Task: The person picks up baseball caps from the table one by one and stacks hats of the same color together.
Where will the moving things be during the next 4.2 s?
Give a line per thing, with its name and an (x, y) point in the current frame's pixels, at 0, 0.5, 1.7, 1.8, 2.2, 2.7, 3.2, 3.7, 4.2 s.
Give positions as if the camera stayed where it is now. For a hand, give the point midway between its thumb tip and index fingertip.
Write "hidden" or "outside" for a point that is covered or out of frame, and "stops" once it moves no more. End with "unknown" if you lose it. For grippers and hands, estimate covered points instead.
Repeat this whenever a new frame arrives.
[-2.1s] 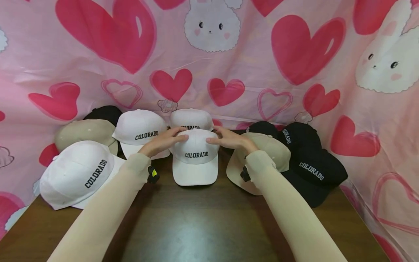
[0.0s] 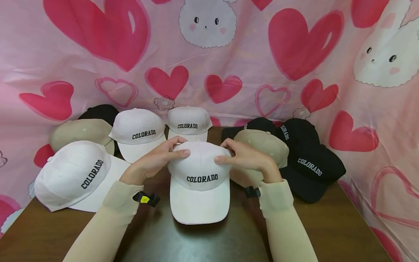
white Colorado baseball cap: (200, 181) (198, 190) stops
white Colorado baseball cap: (79, 175) (79, 175) (79, 175) (79, 175) (79, 175) (79, 175) (79, 175) (83, 175) (89, 173)
left hand: (188, 150) (190, 161) (189, 164) (186, 159) (157, 137) (90, 123) (57, 134) (58, 158) (64, 156)
right hand: (219, 157) (216, 169) (215, 168) (216, 165) (218, 157) (215, 153) (211, 150) (205, 150) (207, 150)

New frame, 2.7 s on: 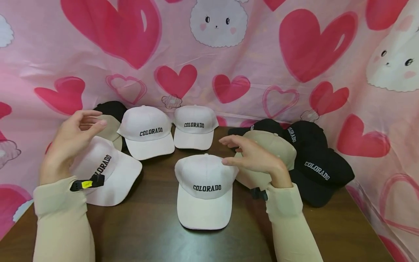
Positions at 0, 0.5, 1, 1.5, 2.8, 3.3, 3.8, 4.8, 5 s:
white Colorado baseball cap: (103, 168) (103, 168) (97, 169) (101, 168) (112, 151) (157, 164) (179, 182) (201, 189) (202, 187)
left hand: (100, 119) (68, 129) (68, 152) (74, 150) (86, 126) (137, 136) (170, 152) (191, 162) (190, 160)
right hand: (221, 153) (218, 149) (212, 149) (214, 150) (213, 147) (214, 144) (203, 150) (214, 164) (220, 161)

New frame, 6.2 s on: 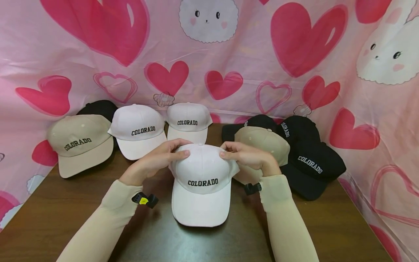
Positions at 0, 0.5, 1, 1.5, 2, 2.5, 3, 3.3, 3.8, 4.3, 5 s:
white Colorado baseball cap: (137, 131) (137, 131) (137, 131) (137, 131) (137, 131) (137, 131) (137, 131) (139, 131) (139, 128) (141, 124) (135, 105)
left hand: (190, 149) (190, 151) (190, 154) (191, 156) (184, 150) (130, 121) (114, 129) (115, 135) (121, 133) (124, 126) (110, 105)
right hand: (220, 157) (219, 157) (219, 158) (219, 157) (217, 154) (218, 143) (215, 135) (210, 138) (206, 140) (205, 141) (209, 137)

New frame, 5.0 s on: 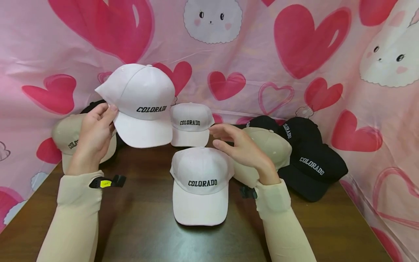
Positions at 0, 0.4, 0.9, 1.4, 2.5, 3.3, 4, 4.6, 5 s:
white Colorado baseball cap: (140, 105) (163, 109) (191, 131) (197, 138) (200, 154) (198, 171) (200, 177) (200, 180) (198, 182)
left hand: (114, 104) (131, 105) (158, 120) (168, 126) (171, 129) (177, 137) (181, 145) (183, 152) (182, 152)
right hand: (212, 137) (218, 126) (237, 107) (235, 118) (233, 124) (225, 139) (223, 150) (222, 155) (221, 156)

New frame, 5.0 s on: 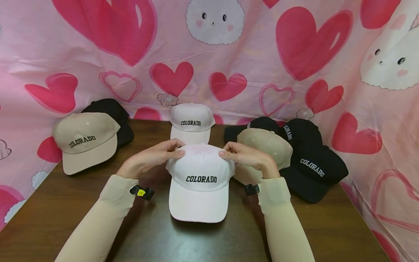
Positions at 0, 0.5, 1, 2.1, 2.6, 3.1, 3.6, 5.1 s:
white Colorado baseball cap: (191, 124) (191, 124) (191, 124) (191, 124) (191, 124) (188, 124) (187, 111) (218, 120)
left hand: (183, 152) (183, 153) (183, 154) (165, 135) (169, 139) (166, 137) (165, 127) (180, 134)
right hand: (222, 156) (222, 157) (222, 156) (222, 135) (221, 135) (222, 136) (223, 134) (250, 112)

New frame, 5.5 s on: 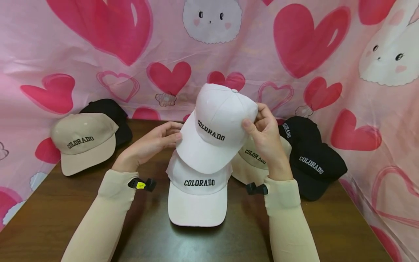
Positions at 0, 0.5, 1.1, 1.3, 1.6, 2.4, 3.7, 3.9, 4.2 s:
white Colorado baseball cap: (216, 127) (203, 155) (199, 163) (199, 165) (200, 170) (198, 179) stops
left hand: (181, 132) (175, 117) (180, 133) (180, 134) (182, 139) (184, 147) (187, 148) stops
right hand: (245, 113) (228, 130) (225, 134) (224, 138) (224, 142) (223, 152) stops

